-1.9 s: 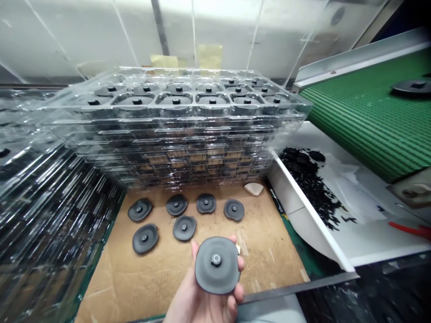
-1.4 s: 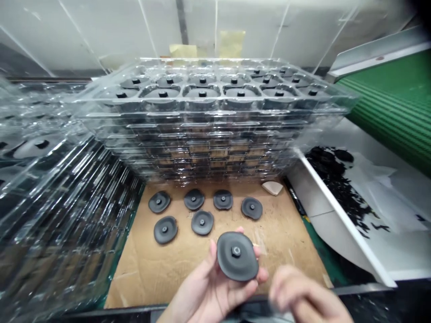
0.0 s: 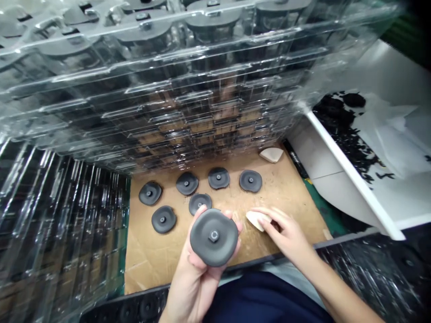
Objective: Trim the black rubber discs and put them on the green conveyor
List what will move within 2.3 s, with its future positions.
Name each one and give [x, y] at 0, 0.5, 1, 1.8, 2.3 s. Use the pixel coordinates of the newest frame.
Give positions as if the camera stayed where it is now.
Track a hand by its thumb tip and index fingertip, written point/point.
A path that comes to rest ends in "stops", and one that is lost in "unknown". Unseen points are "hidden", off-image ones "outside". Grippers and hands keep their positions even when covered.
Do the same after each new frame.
black rubber disc: [214, 238] [232, 235] [251, 234] [267, 253] [273, 291]
cream wedge sponge: [257, 220] [268, 215] [266, 219] stops
left hand: [191, 250]/[201, 212] [205, 242]/[211, 203] [239, 243]/[236, 207] [266, 270]/[239, 229] [283, 320]/[241, 232]
right hand: [261, 218]/[252, 211] [260, 220]/[245, 223] [280, 209]/[268, 205] [291, 249]/[284, 238] [290, 310]/[276, 291]

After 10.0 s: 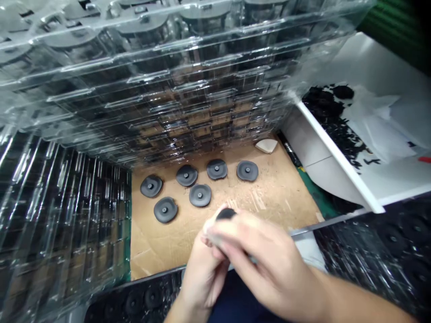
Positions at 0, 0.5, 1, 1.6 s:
black rubber disc: [226, 216] [254, 242] [270, 263] [249, 234]
cream wedge sponge: [210, 229] [275, 250] [266, 227] [261, 214]
left hand: [231, 236]/[226, 211] [254, 262]/[246, 213] [278, 251]/[276, 238] [226, 234]/[244, 214]
right hand: [232, 239]/[211, 228] [281, 250]/[263, 250] [272, 232]/[246, 244] [261, 220]/[256, 203]

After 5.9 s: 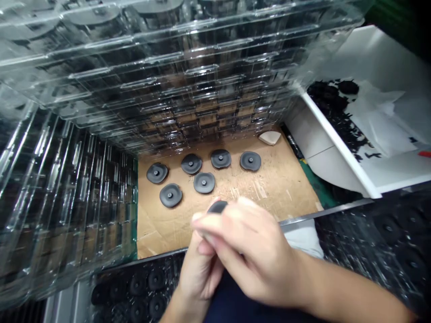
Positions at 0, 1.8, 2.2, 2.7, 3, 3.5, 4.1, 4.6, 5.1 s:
black rubber disc: [217, 209] hidden [231, 219] [231, 223] [232, 215] [236, 232] [215, 241] [152, 284] [147, 311]
cream wedge sponge: hidden hidden [250, 215] [238, 214] [269, 218] [232, 211] [238, 243] [215, 209] [216, 202]
right hand: [225, 235]/[204, 229] [254, 213]/[230, 216] [254, 211]/[243, 207] [250, 215]/[227, 214] [270, 216]/[258, 210] [265, 220]/[246, 201] [243, 244]/[226, 244] [210, 217]/[202, 211] [184, 285]/[154, 284]

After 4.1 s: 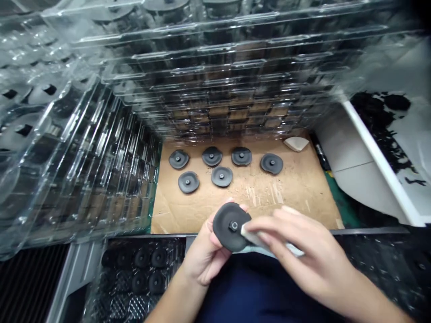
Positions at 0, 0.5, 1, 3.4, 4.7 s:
black rubber disc: [232, 227] [170, 252] [158, 277] hidden hidden
black rubber disc: hidden hidden hidden [423, 187] [201, 220]
cream wedge sponge: [253, 235] [226, 203] [229, 196] [229, 196] [306, 166]
left hand: [233, 235]/[231, 203] [144, 261]/[182, 218] [179, 284]/[89, 292] unknown
right hand: [262, 235]/[245, 231] [223, 208]/[215, 201] [192, 264]/[167, 255] [401, 208]/[387, 112] [300, 168]/[307, 159]

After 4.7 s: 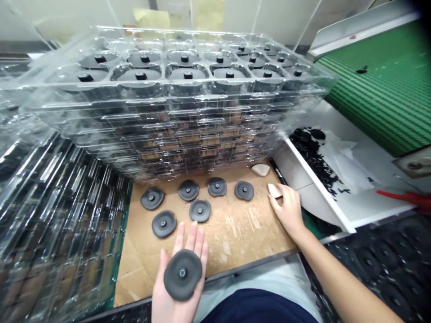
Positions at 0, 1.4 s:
black rubber disc: [182, 274] [202, 267]
cream wedge sponge: [274, 191] [283, 194]
off-white wedge sponge: [261, 170] [264, 231]
left hand: [160, 249]/[181, 225] [187, 243]/[204, 227]
right hand: [270, 194]/[274, 185] [263, 225]/[253, 225]

